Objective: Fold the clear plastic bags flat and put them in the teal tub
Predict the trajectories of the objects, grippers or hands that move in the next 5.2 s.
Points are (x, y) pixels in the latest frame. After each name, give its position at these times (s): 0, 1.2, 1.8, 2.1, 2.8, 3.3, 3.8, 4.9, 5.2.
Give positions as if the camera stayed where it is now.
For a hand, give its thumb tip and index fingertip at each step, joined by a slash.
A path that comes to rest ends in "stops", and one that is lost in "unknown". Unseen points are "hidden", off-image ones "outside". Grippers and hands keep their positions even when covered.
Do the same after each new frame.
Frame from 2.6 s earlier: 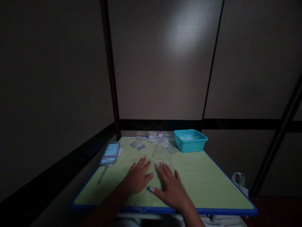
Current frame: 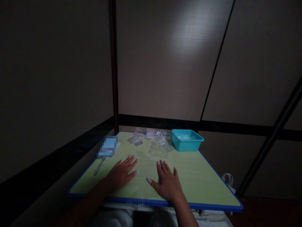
left hand: (136, 173)/(138, 161) (129, 195)/(130, 197) (135, 191)/(133, 194) (140, 180)/(136, 183) (137, 179)/(138, 164) (149, 216)/(152, 185) (137, 208)/(148, 182) (140, 219)/(147, 180) (130, 208)/(132, 175)

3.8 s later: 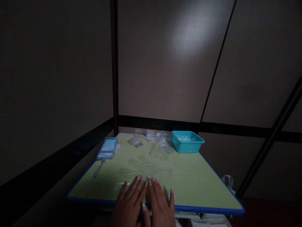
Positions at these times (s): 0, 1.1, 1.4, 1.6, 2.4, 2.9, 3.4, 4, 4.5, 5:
clear disposable plastic glove: (144, 177) (151, 179) (148, 175) (149, 176) (147, 177) (148, 177) (149, 177) (145, 174) (145, 177) (145, 177)
left hand: (138, 212)/(149, 185) (141, 224)/(148, 182) (130, 212)/(133, 178) (146, 215)/(151, 180) (134, 184)/(136, 168) (144, 194)/(150, 174) unknown
right hand: (147, 203)/(149, 183) (153, 201)/(158, 181) (149, 204)/(158, 183) (150, 204)/(158, 183) (150, 211)/(159, 182) (150, 212)/(158, 182) (152, 213)/(158, 182) (151, 162)/(155, 159) (151, 164)/(151, 160) (153, 154)/(151, 155)

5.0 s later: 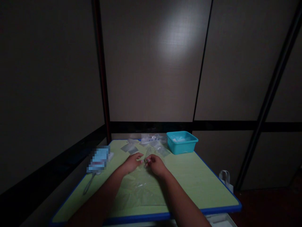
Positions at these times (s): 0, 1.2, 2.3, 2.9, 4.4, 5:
clear disposable plastic glove: (142, 185) (141, 187) (141, 187) (142, 186) (144, 183) (145, 178)
left hand: (144, 161)/(144, 156) (142, 169)/(144, 167) (139, 181)/(142, 171) (145, 185)/(146, 170) (140, 185)/(142, 170) (142, 190)/(142, 169)
right hand: (148, 159)/(146, 161) (151, 153)/(147, 158) (151, 153)/(148, 160) (152, 154)/(148, 160) (159, 186)/(156, 170) (158, 197)/(159, 166)

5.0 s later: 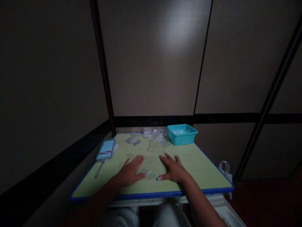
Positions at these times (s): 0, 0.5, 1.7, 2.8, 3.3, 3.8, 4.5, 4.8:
clear disposable plastic glove: (147, 167) (148, 170) (149, 168) (144, 175) (144, 179) (144, 180) (144, 177) (143, 175)
left hand: (145, 177)/(145, 160) (145, 173)/(143, 158) (148, 174)/(146, 159) (124, 208)/(129, 185) (117, 201)/(125, 194) (117, 192)/(122, 185) (125, 172)/(125, 176) (125, 168)/(124, 173)
right hand: (159, 182)/(160, 157) (158, 177)/(159, 158) (159, 172)/(160, 157) (167, 193)/(159, 183) unknown

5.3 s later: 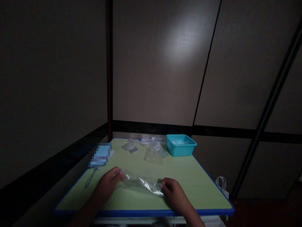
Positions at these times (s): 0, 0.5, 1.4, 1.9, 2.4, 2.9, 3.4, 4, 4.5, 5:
left hand: (124, 170)/(122, 177) (142, 179)/(142, 174) (134, 184)/(134, 186) (138, 180)/(138, 181) (141, 176)/(139, 178) (139, 179)/(141, 181) (138, 176)/(140, 179) (139, 175)/(139, 177) (156, 194)/(156, 176) unknown
right hand: (162, 185)/(163, 191) (162, 185)/(162, 191) (162, 186)/(162, 192) (163, 183)/(162, 188) (162, 178)/(161, 181) (165, 176)/(163, 178) (165, 176)/(163, 178) (166, 177)/(162, 175) (165, 176)/(162, 174) (165, 174)/(162, 174)

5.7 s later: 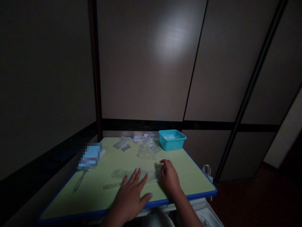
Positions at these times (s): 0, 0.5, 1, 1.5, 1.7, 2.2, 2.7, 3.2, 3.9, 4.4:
clear disposable plastic glove: (135, 177) (135, 178) (134, 177) (136, 177) (136, 177) (138, 177) (137, 178) (134, 178) (127, 179) (128, 178)
right hand: (163, 168)/(159, 164) (150, 191)/(148, 177) (148, 179)/(148, 167) (155, 177)/(155, 165) (155, 177)/(155, 165) (155, 178)/(155, 165) (155, 178)/(155, 166) (147, 177)/(148, 164) (145, 178)/(147, 166) (145, 179)/(146, 166)

